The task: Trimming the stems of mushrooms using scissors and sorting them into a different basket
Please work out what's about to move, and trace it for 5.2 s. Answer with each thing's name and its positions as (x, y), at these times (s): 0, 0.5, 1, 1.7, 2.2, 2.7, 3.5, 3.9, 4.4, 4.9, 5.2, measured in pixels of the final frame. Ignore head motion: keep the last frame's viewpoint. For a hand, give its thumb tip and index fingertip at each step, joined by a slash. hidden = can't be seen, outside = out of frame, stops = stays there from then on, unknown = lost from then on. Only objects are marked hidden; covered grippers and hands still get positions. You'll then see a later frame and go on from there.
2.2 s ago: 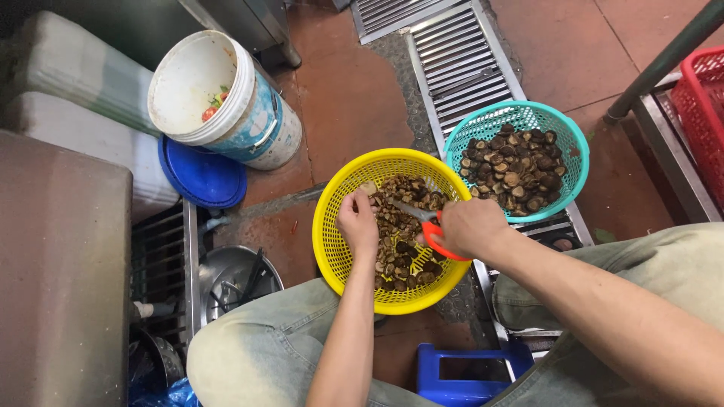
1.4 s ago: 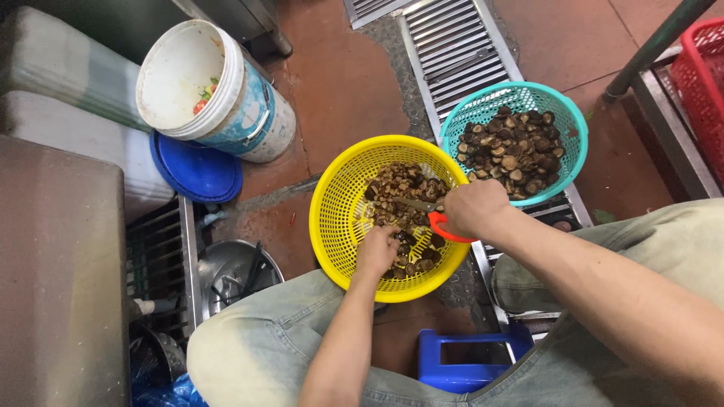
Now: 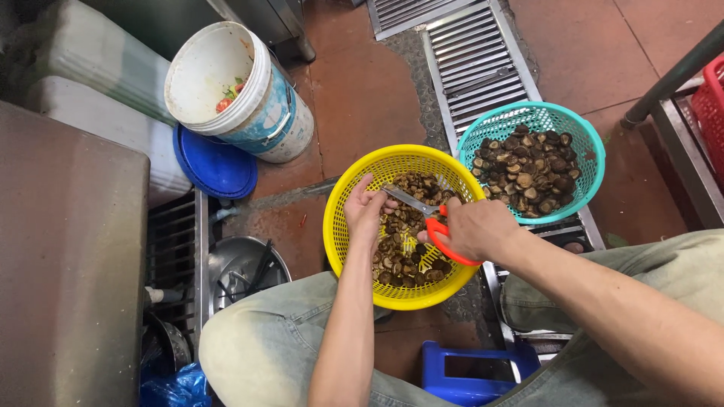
orange-handled scissors: (430, 211) (454, 226) (456, 224) (441, 214) (433, 209) (435, 208) (451, 228) (454, 209) (449, 208) (432, 206) (432, 205)
brown shiitake mushroom: hidden hidden hidden (399, 229) (395, 204) (396, 196) hidden hidden hidden hidden hidden
brown shiitake mushroom: hidden hidden hidden hidden hidden hidden hidden hidden (418, 228) (391, 191) (392, 188)
left hand: (385, 196)/(370, 178) (395, 196)/(386, 187) (399, 245)/(398, 242) (400, 231)/(399, 229) (391, 200)/(398, 199) (392, 193)/(398, 193) (451, 178)/(449, 148) (442, 261)/(446, 248) (421, 231)/(415, 223) (387, 194)/(389, 190) (387, 189)/(389, 186)
right hand: (426, 226)/(462, 222) (461, 241)/(485, 231) (463, 241)/(485, 229) (435, 235)/(475, 226) (432, 227)/(465, 220) (430, 227)/(462, 222) (455, 242)/(479, 233) (459, 228)/(482, 217) (452, 219)/(477, 216) (430, 228)/(466, 218) (429, 231)/(463, 217)

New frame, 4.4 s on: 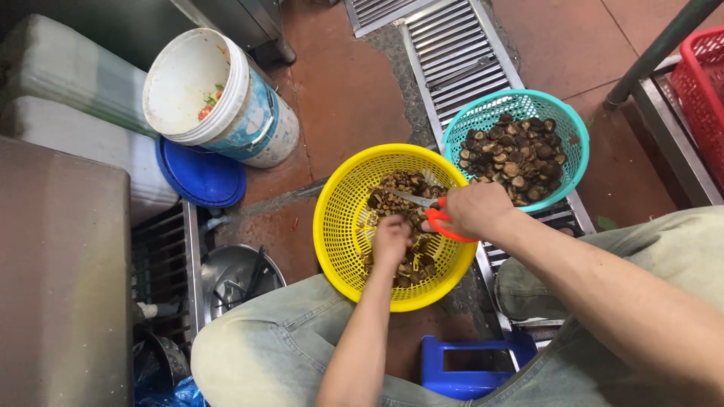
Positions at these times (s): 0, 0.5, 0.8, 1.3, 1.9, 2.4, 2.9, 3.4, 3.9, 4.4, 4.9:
orange-handled scissors: (431, 203) (412, 203) (413, 202) (411, 204) (413, 201) (407, 203) (408, 203) (410, 200) (434, 220) (434, 207) (418, 206)
brown shiitake mushroom: (405, 225) (375, 190) (375, 187) (375, 186) (378, 187) (372, 195) (371, 194) (376, 190) hidden hidden hidden
brown shiitake mushroom: hidden hidden hidden hidden hidden hidden hidden hidden hidden (402, 244) (381, 211)
left hand: (408, 228)/(401, 220) (371, 193)/(373, 189) (370, 188)/(372, 185) (370, 186)/(375, 186) (360, 185)/(379, 190) (362, 188)/(377, 201) (368, 191)/(372, 189) (371, 190)/(375, 190) (414, 173)/(405, 153) (404, 252)/(400, 243) (383, 207)/(387, 219)
right hand: (434, 215)/(459, 210) (411, 225)/(447, 212) (412, 229)/(445, 212) (412, 226)/(441, 217) (410, 220)/(447, 210) (397, 233)/(440, 206) (395, 231)/(443, 215) (412, 214)/(443, 207) (441, 233)/(465, 225) (441, 224)/(464, 211) (418, 228)/(452, 218)

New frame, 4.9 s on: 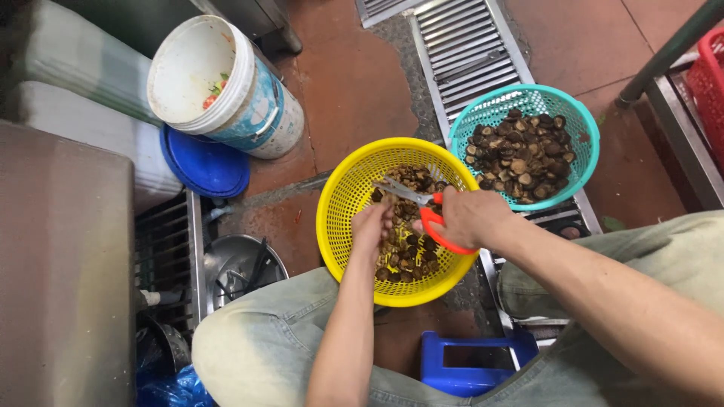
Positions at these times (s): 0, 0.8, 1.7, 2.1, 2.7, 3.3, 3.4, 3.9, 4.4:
orange-handled scissors: (424, 200) (430, 201) (454, 194) (495, 156) (481, 205) (482, 202) (481, 200) (466, 165) (442, 156)
brown shiitake mushroom: (386, 205) (374, 195) hidden hidden hidden hidden hidden hidden hidden
brown shiitake mushroom: hidden hidden hidden hidden hidden (445, 189) (444, 187) (402, 176) (389, 153)
left hand: (388, 200)/(392, 213) (370, 191)/(374, 191) (406, 216)/(402, 212) (453, 190)/(441, 185) (441, 144)/(428, 122) (448, 197)/(443, 182) (447, 192)/(442, 185) (408, 182)/(406, 182) (388, 157)/(390, 158)
right hand: (423, 222)/(458, 213) (430, 220)/(458, 214) (452, 213)/(488, 206) (478, 189)/(534, 159) (491, 228)/(516, 218) (491, 218)/(519, 210) (492, 220)/(521, 212) (475, 193)/(510, 170) (432, 192)/(484, 174)

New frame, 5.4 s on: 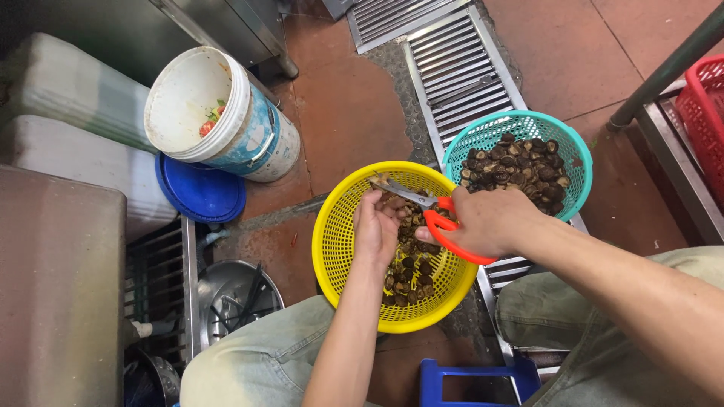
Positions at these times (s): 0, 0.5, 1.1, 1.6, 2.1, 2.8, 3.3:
orange-handled scissors: (429, 202) (427, 205) (469, 229) (468, 255) (473, 241) (423, 204) (430, 210)
brown shiitake mushroom: (380, 183) (377, 181) (370, 194) hidden hidden hidden hidden
brown shiitake mushroom: hidden hidden hidden hidden (433, 213) (364, 189) (375, 196)
left hand: (381, 190)/(382, 191) (381, 189)/(382, 187) (369, 193)/(372, 194) (427, 199)/(427, 198) (438, 212)/(431, 216) (355, 185)/(364, 191) (369, 188)/(372, 191)
right hand: (416, 229)/(460, 220) (415, 222)/(456, 225) (474, 254)/(499, 242) (474, 274)/(497, 254) (479, 260)/(502, 244) (430, 232)/(468, 209) (435, 233)/(464, 208)

